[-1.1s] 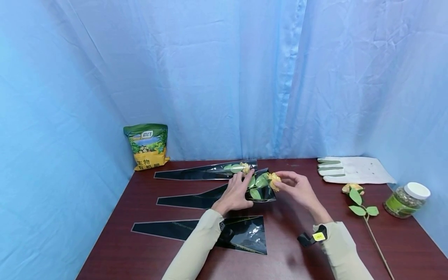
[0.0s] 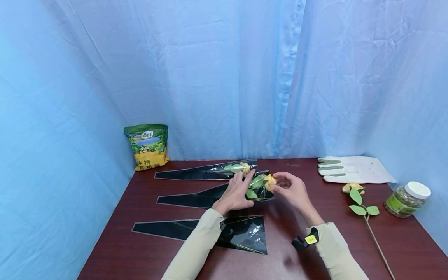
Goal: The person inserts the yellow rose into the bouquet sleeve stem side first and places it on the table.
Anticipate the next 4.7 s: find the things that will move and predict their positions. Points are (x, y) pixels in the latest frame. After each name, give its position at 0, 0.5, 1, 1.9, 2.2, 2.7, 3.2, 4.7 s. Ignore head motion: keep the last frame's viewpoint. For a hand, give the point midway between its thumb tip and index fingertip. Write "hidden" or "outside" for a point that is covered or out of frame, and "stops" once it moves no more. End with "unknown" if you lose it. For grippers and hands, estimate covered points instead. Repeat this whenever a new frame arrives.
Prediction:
yellow rose: (260, 183) (258, 183) (256, 184) (254, 185) (252, 185) (249, 187) (243, 187) (236, 190)
left hand: (257, 185) (257, 184) (256, 183) (256, 183) (255, 183) (252, 183) (247, 183) (246, 191)
right hand: (274, 180) (273, 180) (273, 181) (265, 186) (262, 187) (259, 188) (257, 190) (260, 195)

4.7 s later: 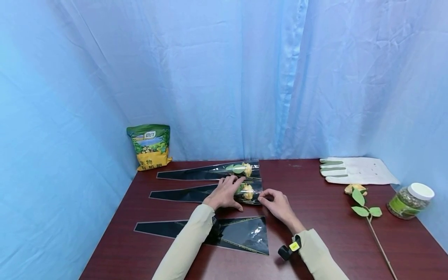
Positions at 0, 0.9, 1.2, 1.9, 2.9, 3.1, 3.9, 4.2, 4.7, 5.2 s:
black bouquet sleeve: (217, 233) (217, 233) (217, 233) (217, 233) (217, 233) (206, 233) stops
left hand: (248, 191) (247, 191) (244, 186) (240, 205) (258, 240) (258, 241) (260, 239) (263, 232) (263, 224) (259, 227)
right hand: (262, 196) (266, 196) (272, 192) (279, 205) (267, 231) (266, 228) (269, 210) (274, 208) (275, 204) (270, 205)

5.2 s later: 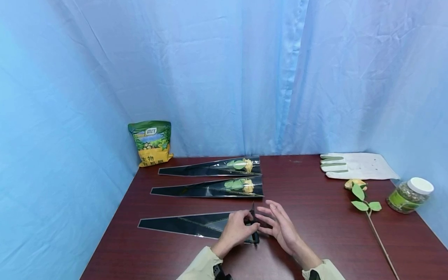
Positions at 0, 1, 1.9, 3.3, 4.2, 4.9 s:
right hand: (271, 201) (259, 207) (263, 208) (269, 211) (267, 212) (302, 200)

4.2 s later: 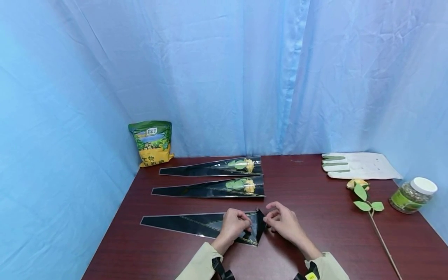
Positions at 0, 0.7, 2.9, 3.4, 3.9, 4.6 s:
yellow rose: (371, 212) (371, 212) hidden (367, 206) (364, 195) (366, 208)
right hand: (269, 212) (304, 200) unknown

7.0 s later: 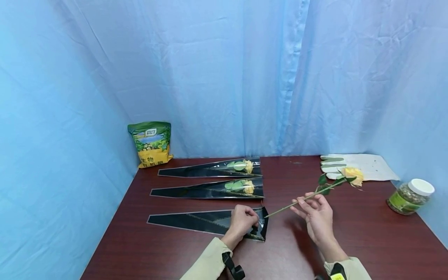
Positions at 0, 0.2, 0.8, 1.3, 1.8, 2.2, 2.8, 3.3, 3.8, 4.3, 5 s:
yellow rose: (319, 192) (314, 193) (310, 197) (301, 201) (298, 202) (297, 202) (291, 204) (288, 204) (288, 205) (280, 206) (277, 210)
left hand: (261, 218) (261, 218) (262, 213) (266, 210) (267, 208) (266, 206) stops
right hand: (305, 197) (299, 197) (295, 201) (289, 202) (283, 202) (287, 200) (280, 203) (285, 203) (287, 204) (281, 206) (280, 206)

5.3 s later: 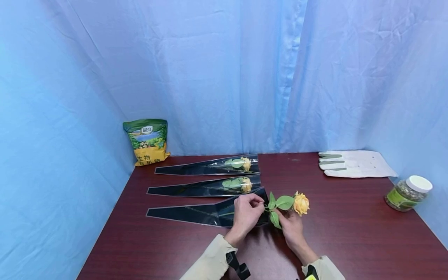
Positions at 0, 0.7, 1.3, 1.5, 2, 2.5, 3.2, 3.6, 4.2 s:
yellow rose: (275, 208) (273, 205) (274, 205) (272, 204) (271, 202) (270, 203) (267, 200) stops

